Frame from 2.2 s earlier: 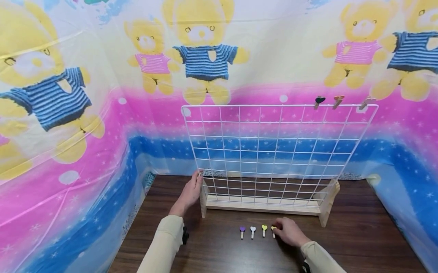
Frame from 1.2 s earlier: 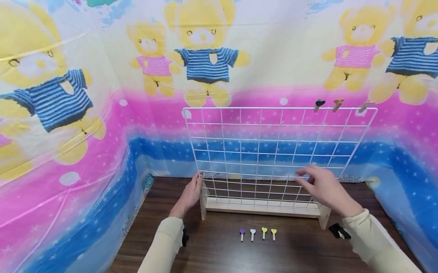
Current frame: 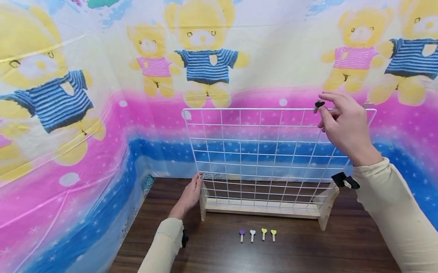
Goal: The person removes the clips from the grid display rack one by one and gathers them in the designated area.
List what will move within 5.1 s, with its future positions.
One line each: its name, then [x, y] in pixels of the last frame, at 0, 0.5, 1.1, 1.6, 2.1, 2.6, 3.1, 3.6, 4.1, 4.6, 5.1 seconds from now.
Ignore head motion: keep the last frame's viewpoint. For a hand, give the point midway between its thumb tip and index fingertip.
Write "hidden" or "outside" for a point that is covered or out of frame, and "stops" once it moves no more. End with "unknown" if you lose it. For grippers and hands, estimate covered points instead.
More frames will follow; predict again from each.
dark green heart clip: [319, 105] [318, 106] [318, 107] [317, 113] [313, 150] [300, 187] [293, 214] [289, 230] [285, 235] stops
right hand: [309, 103] [305, 104] [306, 106] [306, 112] [301, 147] [289, 183] [283, 209] [280, 225] [278, 228] stops

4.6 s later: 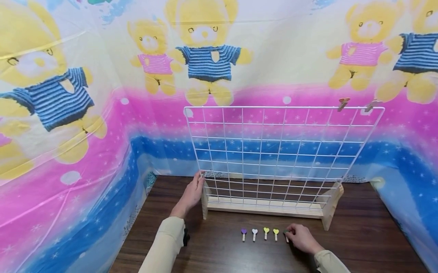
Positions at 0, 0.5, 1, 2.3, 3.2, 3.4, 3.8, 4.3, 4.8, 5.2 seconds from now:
orange heart clip: [344, 104] [344, 104] [344, 104] [344, 104] [343, 104] [342, 105] [340, 104] [344, 101] [341, 119] [328, 153]
right hand: [279, 228] [278, 227] [289, 217] [335, 118] [331, 102] [331, 102] [329, 101] [332, 97] [331, 116] [317, 152]

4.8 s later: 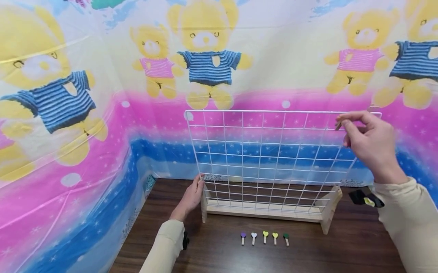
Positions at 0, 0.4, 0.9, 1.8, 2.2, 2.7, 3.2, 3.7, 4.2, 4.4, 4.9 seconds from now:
orange heart clip: [339, 123] [327, 157] [312, 198] [297, 236] stops
right hand: [330, 120] [316, 155] [301, 192] [288, 228] [287, 230] [287, 229] [287, 228] [299, 213] [319, 185] [328, 174] [348, 142]

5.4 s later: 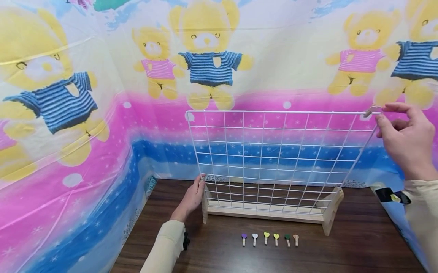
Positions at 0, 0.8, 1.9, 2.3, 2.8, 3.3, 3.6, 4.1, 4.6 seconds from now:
pale pink heart clip: [371, 111] [370, 111] [370, 123] [351, 155] [330, 193] [316, 216] [312, 225] [308, 236] [307, 239]
right hand: [368, 111] [357, 108] [359, 120] [340, 151] [318, 186] [306, 207] [301, 217] [297, 227] [297, 231]

